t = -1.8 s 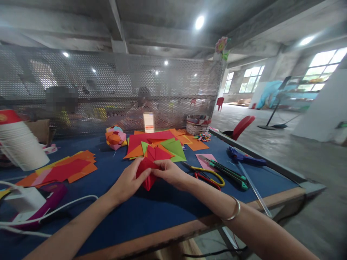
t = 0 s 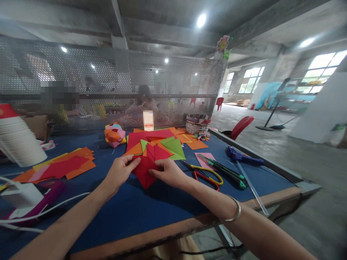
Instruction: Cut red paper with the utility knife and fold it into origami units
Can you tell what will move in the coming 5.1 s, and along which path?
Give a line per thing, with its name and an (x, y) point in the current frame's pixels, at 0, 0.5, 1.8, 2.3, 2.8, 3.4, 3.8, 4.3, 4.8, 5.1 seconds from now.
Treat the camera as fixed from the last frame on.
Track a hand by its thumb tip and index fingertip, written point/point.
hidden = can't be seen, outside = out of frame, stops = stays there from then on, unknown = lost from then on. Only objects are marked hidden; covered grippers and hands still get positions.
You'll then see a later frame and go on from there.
red folded paper: (145, 171) (146, 172) (150, 162) (150, 163) (150, 164) (153, 167) (153, 168) (152, 167) (151, 166) (149, 169)
left hand: (142, 158)/(141, 156) (140, 159)/(139, 156) (146, 168)/(142, 166) (144, 164)/(142, 159) (147, 168)/(145, 161) (148, 169)/(147, 160) (147, 170)/(145, 167) (146, 167)/(143, 165) stops
right hand: (145, 172)/(146, 168) (145, 172)/(145, 168) (150, 160)/(150, 158) (146, 165)/(146, 162) (149, 163)/(148, 161) (147, 164)/(147, 162) (147, 167)/(147, 164) (146, 167)/(146, 165) (147, 166)/(146, 163) (145, 169)/(146, 166)

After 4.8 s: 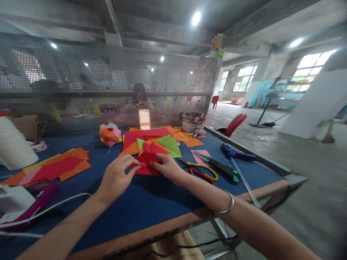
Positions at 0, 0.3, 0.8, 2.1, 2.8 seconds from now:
red folded paper: (147, 165) (145, 168) (146, 172) (144, 164) (144, 167)
right hand: (143, 164)/(143, 162) (142, 168)/(142, 165) (142, 174)/(143, 168) (140, 168)/(140, 165) (142, 165)/(143, 161)

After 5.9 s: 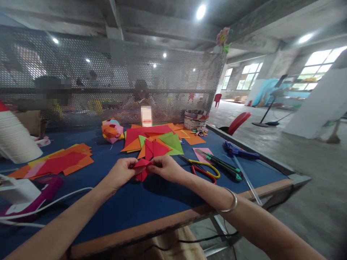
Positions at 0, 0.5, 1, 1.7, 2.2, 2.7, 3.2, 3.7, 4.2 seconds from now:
red folded paper: (142, 169) (138, 164) (141, 165) (144, 162) (144, 163) (144, 162) (141, 161) (143, 163) (152, 167)
right hand: (143, 169)/(144, 165) (147, 169)/(143, 166) (144, 167)/(145, 163) (145, 164)/(146, 157) (143, 167)/(145, 163) (144, 166)/(146, 161) (144, 168)/(145, 163) (147, 170)/(149, 163) (155, 172)/(156, 167)

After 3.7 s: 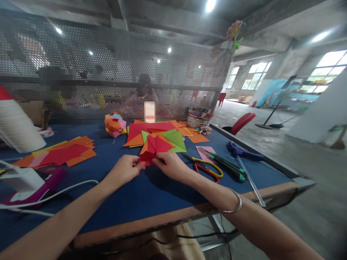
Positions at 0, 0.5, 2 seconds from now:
red folded paper: (146, 159) (155, 163) (153, 165)
left hand: (148, 167)/(143, 166) (151, 180)/(155, 176) (148, 175)/(142, 185)
right hand: (150, 165)/(151, 159) (158, 168)/(159, 163) (157, 166)/(160, 161)

